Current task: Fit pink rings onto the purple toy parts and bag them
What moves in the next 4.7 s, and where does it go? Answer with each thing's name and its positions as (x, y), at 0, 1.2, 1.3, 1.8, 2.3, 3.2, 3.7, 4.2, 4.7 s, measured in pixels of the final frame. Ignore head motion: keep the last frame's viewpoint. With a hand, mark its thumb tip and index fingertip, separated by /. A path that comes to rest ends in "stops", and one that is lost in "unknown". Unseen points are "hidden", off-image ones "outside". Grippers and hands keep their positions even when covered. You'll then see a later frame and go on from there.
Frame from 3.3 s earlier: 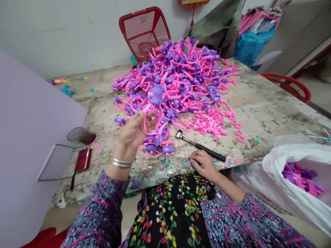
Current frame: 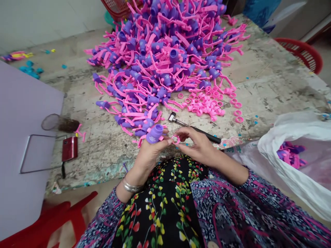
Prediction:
purple toy part with pink legs: (155, 134) (159, 136) (160, 136) (160, 136) (164, 140) (172, 146) stops
pink plastic ring: (176, 140) (177, 142) (177, 142) (176, 141) (183, 136) (182, 140) (181, 140) (180, 140) (179, 142)
left hand: (173, 140)/(168, 131) (175, 142)/(173, 138) (174, 142)/(173, 139) (174, 142)/(172, 141) (177, 145)/(177, 149) (173, 140)/(174, 157) (173, 140)/(171, 163) (172, 143)/(171, 162) (174, 142)/(168, 163)
right hand: (177, 144)/(175, 135) (178, 141)/(176, 139) (178, 141)/(176, 140) (176, 145)/(174, 139) (185, 138)/(182, 132) (184, 144)/(182, 135) (183, 143)/(181, 134) (182, 145)/(181, 137) (180, 147)/(178, 139)

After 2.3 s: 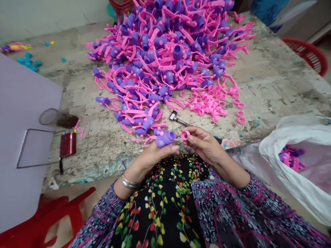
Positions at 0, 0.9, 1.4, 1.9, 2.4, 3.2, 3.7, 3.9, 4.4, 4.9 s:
purple toy part with pink legs: (165, 139) (173, 145) (174, 143) (173, 144) (171, 144) (170, 143) (172, 144) (172, 145) (173, 147) (174, 149)
pink plastic ring: (185, 136) (183, 140) (182, 139) (182, 140) (180, 141) (180, 141) (180, 142) (180, 144) (181, 145) (181, 146)
left hand: (178, 144)/(178, 149) (174, 139)/(174, 157) (174, 140)/(171, 162) (173, 142)/(171, 161) (175, 142)/(168, 163) (176, 143)/(172, 152) (173, 141)/(170, 159) (173, 143)/(172, 158) (176, 143)/(171, 156) (173, 139)/(171, 160)
right hand: (187, 137)/(183, 132) (186, 144)/(184, 134) (184, 143)/(182, 133) (183, 145)/(182, 136) (181, 146)/(179, 139) (178, 144)/(179, 141) (178, 146)/(176, 137) (177, 150)/(175, 140) (177, 151)/(174, 143) (178, 151)/(176, 147)

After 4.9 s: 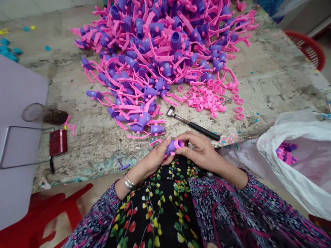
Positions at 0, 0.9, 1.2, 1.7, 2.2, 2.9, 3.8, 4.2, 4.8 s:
purple toy part with pink legs: (172, 147) (177, 145) (177, 146) (176, 149) (177, 147) (275, 118) hidden hidden hidden
pink plastic ring: (179, 144) (186, 145) (187, 147) (185, 151) (182, 147) (298, 116) hidden hidden hidden
purple toy part with pink legs: (157, 129) (157, 129) (157, 129) (157, 129) (157, 129) (157, 129) (156, 130) (164, 133) (176, 132)
left hand: (171, 136)/(169, 158) (175, 137)/(173, 152) (176, 137)/(178, 145) (181, 142)/(181, 143) (175, 137)/(174, 153) (189, 152)/(191, 145) (150, 147)/(155, 148) (153, 144)/(157, 147) (154, 152)/(162, 149)
right hand: (176, 149)/(174, 145) (185, 113)/(166, 126) (182, 117)/(166, 131) (176, 129)/(170, 130) (184, 118)/(163, 132) (271, 115)/(248, 116) (159, 135)/(157, 128) (168, 136)/(166, 129) (183, 137)/(179, 128)

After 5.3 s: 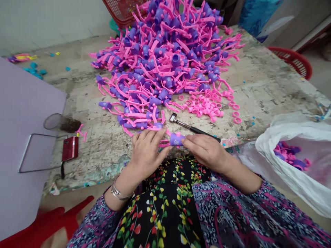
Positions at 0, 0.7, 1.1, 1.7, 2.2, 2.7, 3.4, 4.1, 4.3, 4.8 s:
purple toy part with pink legs: (176, 140) (175, 140) (168, 142) (162, 130) (163, 123) (163, 127) (163, 131) (176, 144) (177, 146) (175, 143)
pink plastic ring: hidden hidden hidden hidden (185, 120) (184, 134) (189, 129) (197, 131) (200, 130) (201, 132)
left hand: (170, 148)/(167, 131) (178, 143)/(182, 147) (171, 142)/(169, 159) (169, 132)/(164, 139) (175, 126)/(176, 125) (182, 134)/(179, 130) (177, 140)/(179, 135) (175, 140)/(183, 146) (175, 147)/(183, 147) (174, 143)/(177, 151)
right hand: (192, 146)/(180, 143) (190, 149)/(179, 144) (178, 148)/(168, 143) (184, 106)/(182, 107) (185, 123)/(187, 121) (183, 139)/(182, 131) (189, 133)/(186, 123) (205, 132)/(196, 125) (206, 131)/(195, 125) (204, 121)/(197, 134)

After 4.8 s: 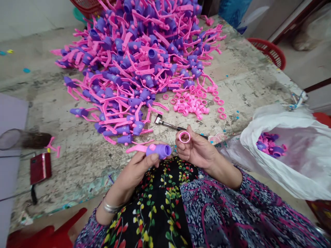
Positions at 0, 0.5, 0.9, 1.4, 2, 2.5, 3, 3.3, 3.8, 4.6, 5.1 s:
pink plastic ring: (184, 137) (173, 139) (172, 143) (171, 145) (171, 144) (169, 146) (169, 146) (169, 147) (168, 147) (166, 149) (165, 150)
left hand: (156, 153)/(162, 159) (157, 147)/(156, 163) (159, 148)/(156, 164) (159, 149)/(161, 152) (160, 147)/(163, 159) (161, 148)/(161, 160) (162, 147)/(158, 165) (161, 147)/(158, 166) (164, 146)/(158, 166) (158, 149)/(157, 166) (159, 147)/(157, 164)
right hand: (187, 125)/(181, 140) (177, 141)/(173, 133) (175, 142)/(171, 138) (174, 143)/(171, 140) (175, 145)/(170, 140) (173, 146)/(169, 141) (170, 147)/(169, 142) (170, 149)/(169, 143) (168, 150)/(168, 143) (162, 157)/(159, 145) (162, 155)/(159, 146)

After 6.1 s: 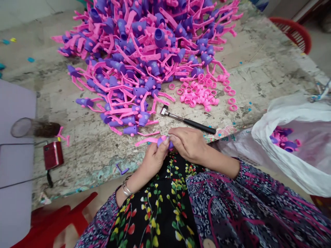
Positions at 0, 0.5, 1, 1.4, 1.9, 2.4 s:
purple toy part with pink legs: (164, 143) (162, 141) (167, 139) (167, 141) (170, 145) (170, 148)
pink plastic ring: (174, 139) (174, 137) (175, 136) (175, 138) (178, 143) (176, 148)
left hand: (168, 138)/(164, 154) (165, 138)/(162, 139) (163, 132)/(167, 147) (163, 134)/(167, 148) (168, 135)/(168, 153) (169, 140)/(169, 155)
right hand: (171, 137)/(167, 136) (169, 131)/(161, 128) (189, 110)/(167, 124) (182, 114)/(163, 129) (174, 114)/(158, 128) (165, 125)/(156, 132)

